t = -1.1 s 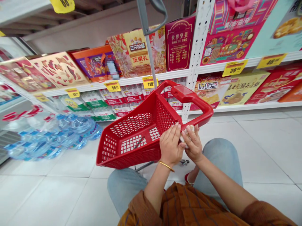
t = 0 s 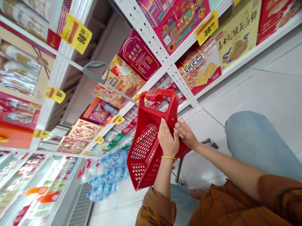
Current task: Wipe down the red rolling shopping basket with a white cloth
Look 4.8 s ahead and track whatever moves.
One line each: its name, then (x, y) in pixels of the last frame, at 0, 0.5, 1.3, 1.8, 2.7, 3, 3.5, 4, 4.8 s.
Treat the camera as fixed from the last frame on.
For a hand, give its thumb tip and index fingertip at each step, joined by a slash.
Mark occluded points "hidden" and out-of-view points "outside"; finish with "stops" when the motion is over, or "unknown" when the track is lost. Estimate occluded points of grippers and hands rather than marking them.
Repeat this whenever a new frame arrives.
red rolling shopping basket: (155, 139) (160, 139) (164, 134) (165, 132) (167, 133) stops
left hand: (177, 130)/(164, 118) (174, 131)/(165, 117) (167, 126)/(173, 121) (169, 125)/(173, 121) (170, 127)/(174, 120) (172, 127)/(178, 123) (174, 128)/(176, 122) stops
right hand: (179, 132)/(176, 126) (174, 131)/(171, 125) (176, 132)/(176, 123) (173, 131)/(173, 123) (177, 133)/(175, 127) (178, 134)/(175, 128) (178, 136)/(180, 126) (174, 135)/(173, 128) (175, 137)/(176, 129)

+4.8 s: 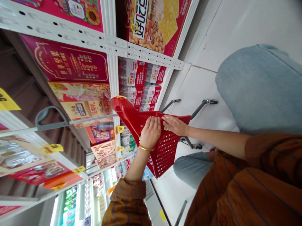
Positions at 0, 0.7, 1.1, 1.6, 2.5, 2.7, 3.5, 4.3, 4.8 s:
red rolling shopping basket: (155, 135) (156, 131) (156, 131) (156, 131) (154, 131) (153, 130) stops
white cloth: (167, 122) (170, 121) (176, 122) (171, 123) (174, 120) (174, 121) (178, 120) (174, 121) (171, 121)
left hand: (159, 127)/(160, 118) (166, 123)/(166, 116) (165, 126)/(166, 119) (166, 125)/(166, 117) (172, 123)/(173, 118) (171, 124)/(172, 118) (171, 124)/(172, 119) (168, 125)/(171, 118) (158, 128)/(161, 121)
right hand: (167, 128)/(162, 124) (170, 126)/(165, 121) (177, 126)/(172, 122) (174, 127)/(168, 124) (176, 124)/(172, 118) (176, 124)/(171, 119) (179, 123)/(175, 118) (175, 124)/(172, 118) (173, 124)/(169, 118)

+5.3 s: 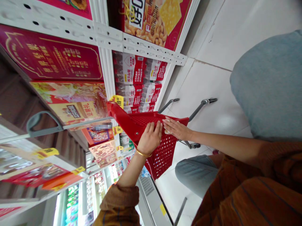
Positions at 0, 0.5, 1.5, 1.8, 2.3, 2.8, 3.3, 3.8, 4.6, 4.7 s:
red rolling shopping basket: (153, 135) (153, 135) (144, 139) (143, 142) (137, 153) (132, 165) (134, 173) (136, 175) (140, 184) (141, 184)
white cloth: (168, 127) (164, 128) (153, 130) (149, 131) (146, 134) (142, 138) (135, 143) (133, 141) (127, 171) (131, 172)
left hand: (159, 133)/(162, 124) (159, 133)/(160, 125) (146, 135)/(144, 127) (145, 137)/(144, 127) (140, 139)/(127, 134) (148, 150)/(125, 133) (142, 155)/(127, 137) (144, 153)/(130, 141) (161, 184)/(140, 163) (162, 186)/(140, 165)
right hand: (169, 131)/(164, 125) (164, 133)/(160, 124) (155, 134)/(149, 127) (151, 136)/(144, 128) (150, 137)/(140, 135) (146, 140)/(134, 139) (138, 139)/(122, 138) (134, 140)/(120, 143) (137, 172)/(128, 174) (141, 173)/(130, 174)

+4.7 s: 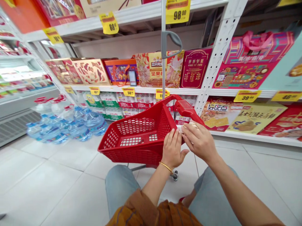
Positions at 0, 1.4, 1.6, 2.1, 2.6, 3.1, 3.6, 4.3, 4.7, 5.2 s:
white cloth: (188, 130) (190, 136) (187, 138) (186, 141) (196, 139) (187, 153) (186, 153) (186, 156) (194, 148) (190, 152)
left hand: (189, 152)/(181, 133) (179, 160)/(176, 140) (180, 164)/(174, 140) (177, 161)/(176, 140) (177, 158)/(177, 141) (176, 166)/(173, 142) (177, 160)/(179, 145) (176, 158)/(179, 147) (176, 158)/(179, 148) (173, 158)/(177, 150)
right hand: (183, 135)/(181, 129) (186, 143)/(182, 138) (184, 147)/(178, 140) (181, 149)/(174, 143) (194, 146)/(190, 141) (181, 154)/(179, 150) (182, 154)/(181, 153) (180, 157)/(178, 156) (193, 146)/(190, 145) (187, 149)/(184, 148)

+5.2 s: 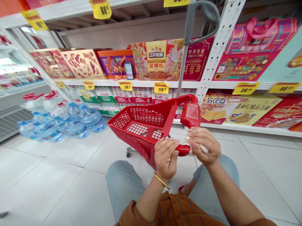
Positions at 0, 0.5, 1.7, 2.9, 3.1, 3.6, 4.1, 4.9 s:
red rolling shopping basket: (152, 129) (155, 125) (170, 124) (170, 121) (170, 121) (167, 122) (162, 121) (162, 121)
white cloth: (194, 144) (190, 142) (180, 152) (185, 140) (189, 137) (174, 143) (172, 137) (171, 134)
left hand: (176, 151)/(180, 143) (167, 149)/(172, 144) (176, 164)/(176, 142) (173, 151)/(176, 148) (170, 150)/(174, 147) (151, 146)/(155, 147) (165, 143)/(165, 135) (163, 145)/(164, 137)
right hand: (191, 142)/(188, 141) (187, 139)/(185, 140) (177, 161)/(176, 154) (184, 142)/(183, 140) (187, 139)/(186, 136) (171, 144)/(170, 141) (168, 140)/(165, 134) (170, 144)/(164, 138)

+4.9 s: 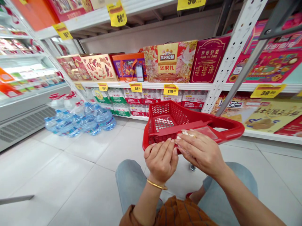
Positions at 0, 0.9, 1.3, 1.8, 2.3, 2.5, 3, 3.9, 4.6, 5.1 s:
white cloth: (183, 138) (184, 141) (196, 142) (183, 142) (201, 139) (194, 136) (184, 133) (181, 140) (181, 138) (197, 134)
left hand: (175, 149)/(176, 141) (173, 149)/(175, 142) (174, 148)/(177, 143) (171, 148)/(174, 143) (171, 147)/(174, 142) (170, 148)/(174, 143) (168, 149)/(172, 143) (169, 148)/(172, 143) (168, 149)/(170, 143) (166, 148)/(169, 143)
right hand: (182, 149)/(176, 142) (179, 148)/(178, 143) (193, 143)/(191, 140) (179, 145)/(178, 142) (200, 137)/(198, 135) (191, 134)/(189, 130) (183, 137)/(179, 133) (180, 144)/(177, 141) (176, 145)/(173, 141) (195, 138)/(193, 134)

